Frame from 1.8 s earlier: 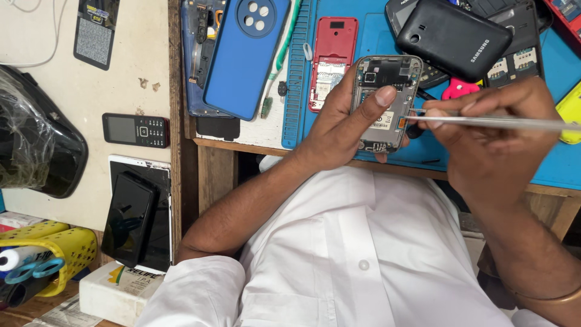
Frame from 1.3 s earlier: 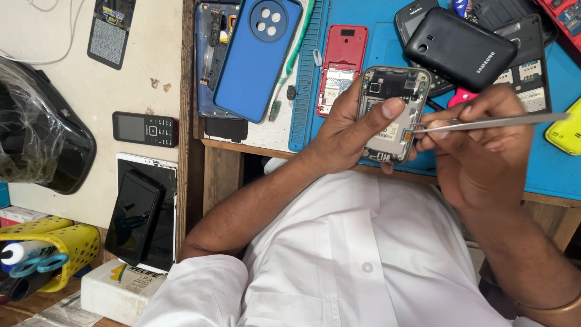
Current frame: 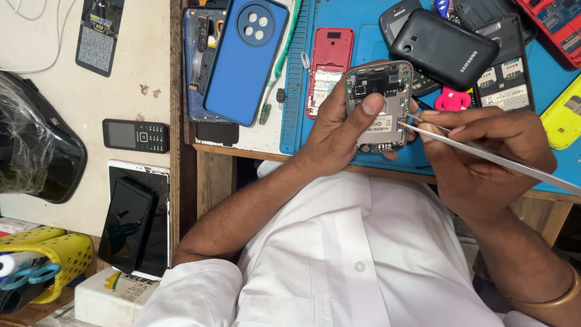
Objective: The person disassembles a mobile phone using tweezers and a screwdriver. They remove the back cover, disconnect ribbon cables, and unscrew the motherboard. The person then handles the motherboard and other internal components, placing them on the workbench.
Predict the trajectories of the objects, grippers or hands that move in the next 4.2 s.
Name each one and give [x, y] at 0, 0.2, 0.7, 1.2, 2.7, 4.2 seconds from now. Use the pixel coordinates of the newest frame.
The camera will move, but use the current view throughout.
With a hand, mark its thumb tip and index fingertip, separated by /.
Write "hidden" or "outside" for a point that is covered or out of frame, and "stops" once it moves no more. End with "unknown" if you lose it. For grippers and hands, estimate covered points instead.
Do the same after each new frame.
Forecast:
metal tweezers: [490, 157] [488, 162] [487, 158] [488, 143] [477, 137] [485, 160]
phone display housing with orange backing: [380, 104] [379, 105] [380, 103] [380, 103] [375, 114] [392, 107]
left hand: [373, 100]/[390, 73] [373, 102]/[386, 70] [373, 104]/[388, 69] [362, 86]/[394, 75] [350, 100]/[397, 73] [395, 158]/[385, 55]
right hand: [432, 132]/[466, 126] [431, 131]/[465, 128] [431, 128]/[462, 123] [428, 120]/[462, 120] [419, 132]/[446, 125] [420, 141]/[444, 140]

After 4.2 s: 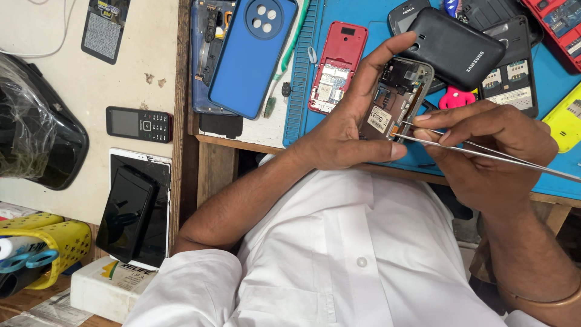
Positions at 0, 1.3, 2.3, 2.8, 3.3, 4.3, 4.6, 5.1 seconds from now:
metal tweezers: [490, 154] [504, 160] [434, 122] [414, 142] stops
phone motherboard: [396, 102] [402, 117] [401, 107] [404, 108] [398, 112] [408, 120] [396, 118] [413, 118]
phone display housing with orange backing: [399, 100] [406, 115] [401, 103] [403, 103] [396, 106] [409, 110] [395, 109] [414, 107]
left hand: [400, 152]/[394, 47] [394, 168]/[420, 67] [406, 135]/[403, 77] [411, 136]/[396, 72] [387, 134]/[406, 61] [387, 116]/[428, 98] [376, 100]/[421, 82] [397, 109]/[429, 99]
right hand: [425, 134]/[450, 134] [438, 127]/[467, 133] [438, 111]/[467, 83] [405, 120]/[439, 93] [401, 127]/[430, 102] [391, 135]/[431, 110] [388, 133]/[407, 98] [390, 138]/[429, 107]

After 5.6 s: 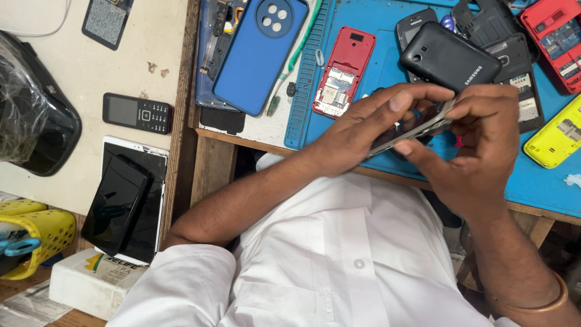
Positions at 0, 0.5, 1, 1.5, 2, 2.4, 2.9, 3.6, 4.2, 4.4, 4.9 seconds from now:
phone motherboard: [416, 133] [429, 132] [433, 124] [434, 134] [420, 106] [415, 106] [429, 105] [431, 98] [542, 82] [547, 83] [566, 77]
phone display housing with orange backing: [410, 127] [415, 126] [420, 123] [414, 138] [420, 92] [418, 84] [429, 90] [419, 92] [410, 76] [403, 69] [326, 13]
left hand: [398, 101]/[440, 94] [417, 131]/[439, 97] [425, 156]/[437, 98] [419, 175]/[440, 104] [384, 97]/[419, 88] [369, 72]/[414, 87] [387, 95]/[425, 85] [393, 100]/[424, 67] [366, 71]/[404, 44] [368, 69]/[394, 31] [327, 29]/outside
right hand: [398, 146]/[453, 117] [418, 134]/[462, 117] [425, 149]/[454, 113] [419, 148]/[454, 120] [461, 101]/[487, 99] [459, 105]/[484, 104] [465, 104]/[490, 80] [400, 138]/[462, 74] [569, 143]/[521, 56] outside/[512, 61] outside/[509, 78]

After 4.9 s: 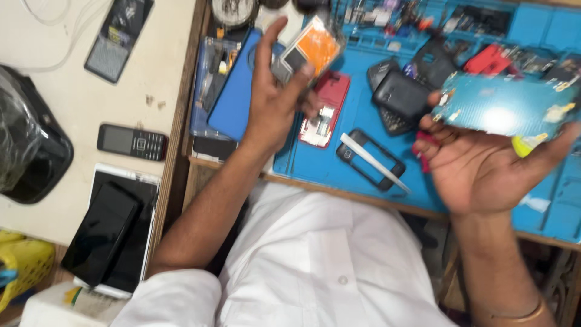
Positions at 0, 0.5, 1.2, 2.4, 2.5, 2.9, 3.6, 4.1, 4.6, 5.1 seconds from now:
phone motherboard: [504, 107] [480, 103] [512, 90] [479, 81] [483, 80] [480, 82] [494, 87] [396, 122] [335, 92] [296, 60]
phone display housing with orange backing: [309, 52] [315, 79] [370, 76] [370, 76] [370, 76] [370, 76] [361, 81] [306, 77] stops
small red phone with exposed back: [325, 109] [325, 109] [325, 109] [271, 63] [250, 72] stops
left hand: [309, 67]/[282, 21] [314, 85]/[315, 49] [363, 139]/[372, 77] [277, 93]/[266, 48] [301, 104]/[292, 57] [380, 313]/[406, 274] [365, 105]/[368, 47] [383, 127]/[402, 100] [339, 88]/[357, 82] [258, 40]/[326, 59]
right hand: [571, 144]/[462, 108] [558, 126]/[449, 90] [580, 127]/[483, 86] [529, 138]/[472, 100] [526, 135]/[474, 98] [514, 126]/[479, 101] [525, 141]/[479, 91] [372, 156]/[417, 98] [366, 152]/[409, 83] [376, 211]/[409, 173]

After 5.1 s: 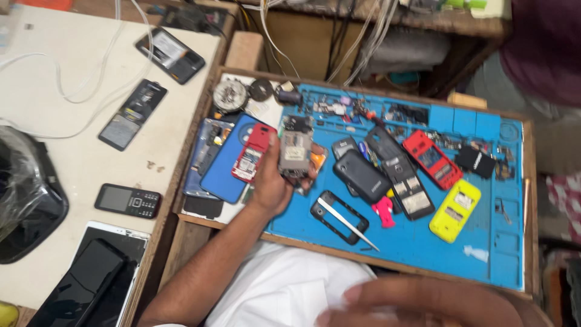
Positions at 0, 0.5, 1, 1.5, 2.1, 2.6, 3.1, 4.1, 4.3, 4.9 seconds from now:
phone motherboard: [296, 147] [314, 145] [320, 145] [320, 144] [321, 155] [334, 151] [336, 154] [343, 176] [345, 182] [354, 194]
black Samsung back cover: [362, 175] [362, 175] [364, 178] [373, 182] [388, 168] stops
left hand: [271, 132]/[317, 148] [290, 137]/[321, 134] [297, 139]/[330, 137] [296, 139]/[330, 137] [328, 164]/[322, 137] [320, 158]/[318, 132] [323, 161]/[321, 137] [330, 164]/[355, 171] [334, 169]/[357, 176] [349, 190]/[367, 189]
right hand: [359, 256]/[379, 221] [360, 189]/[372, 166] [357, 202]/[370, 169] [371, 201]/[381, 175] [390, 196]/[401, 177] [379, 195]/[389, 185] [373, 194]/[382, 183] [357, 196]/[367, 180] [367, 189]/[377, 176] [365, 195]/[377, 182]

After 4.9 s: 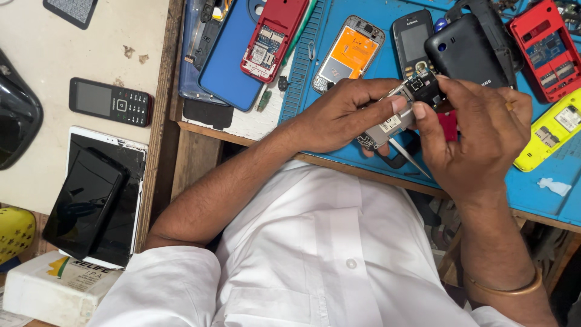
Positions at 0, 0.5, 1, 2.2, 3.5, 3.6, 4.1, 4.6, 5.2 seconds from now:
left hand: [398, 102]/[420, 99] [395, 101]/[418, 100] [396, 99]/[422, 86] [390, 83]/[415, 80] [388, 89]/[408, 96] [387, 89]/[407, 95] [395, 95]/[408, 92] [393, 92]/[410, 86] [393, 95]/[408, 93]
right hand: [418, 108]/[442, 88] [415, 113]/[441, 94] [419, 114]/[440, 94] [446, 100]/[450, 88] [448, 99]/[450, 89] [449, 99]/[449, 88] [450, 97]/[451, 92] [435, 108]/[452, 87] [438, 105]/[453, 86]

